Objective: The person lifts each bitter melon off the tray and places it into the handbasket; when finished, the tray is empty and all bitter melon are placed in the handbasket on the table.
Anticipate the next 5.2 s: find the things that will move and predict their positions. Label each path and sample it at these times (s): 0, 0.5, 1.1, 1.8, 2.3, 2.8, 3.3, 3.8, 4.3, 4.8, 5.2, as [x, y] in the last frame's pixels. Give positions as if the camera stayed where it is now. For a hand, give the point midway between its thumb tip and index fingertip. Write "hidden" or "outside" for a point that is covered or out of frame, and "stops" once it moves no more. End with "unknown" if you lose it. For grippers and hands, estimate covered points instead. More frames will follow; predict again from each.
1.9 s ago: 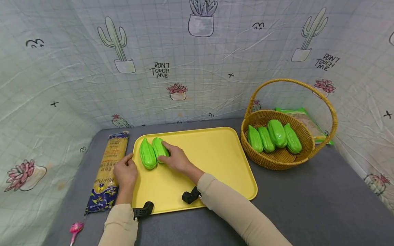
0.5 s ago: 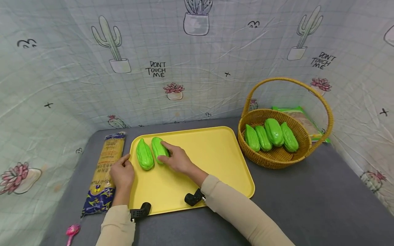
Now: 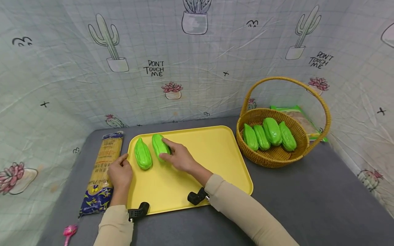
green bitter melon: [161, 146] [166, 144] [172, 140] [187, 136] [197, 134] [209, 130] [221, 129] [234, 127] [242, 128] [249, 129] [255, 130]
right hand: [159, 146] [165, 143] [172, 141] [186, 138] [197, 135] [209, 132] [222, 130] [236, 129] [245, 129] [251, 129] [257, 129]

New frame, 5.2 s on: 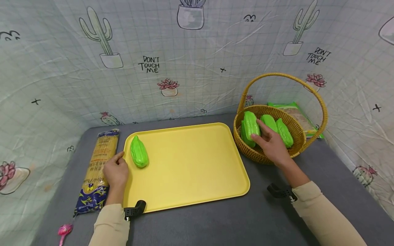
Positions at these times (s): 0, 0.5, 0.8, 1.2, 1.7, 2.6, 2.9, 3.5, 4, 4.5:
green bitter melon: [252, 127] [255, 128] [258, 129] [260, 129] stops

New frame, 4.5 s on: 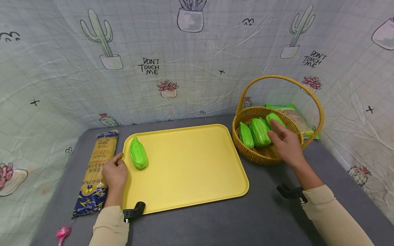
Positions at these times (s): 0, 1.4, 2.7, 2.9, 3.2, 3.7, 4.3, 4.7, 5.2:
right hand: [269, 125] [204, 130] [150, 145] [143, 149] [138, 151] [132, 150] stops

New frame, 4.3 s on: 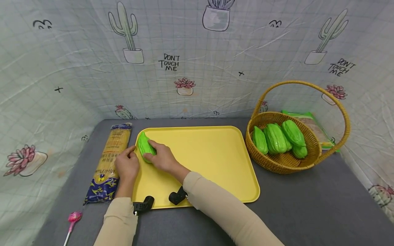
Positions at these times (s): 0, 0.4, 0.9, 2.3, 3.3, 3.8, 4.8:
green bitter melon: [147, 148] [147, 147] [149, 147] [161, 150] [195, 143] [219, 136] [253, 131]
right hand: [144, 146] [144, 145] [146, 146] [160, 150] [197, 145] [223, 137] [257, 133]

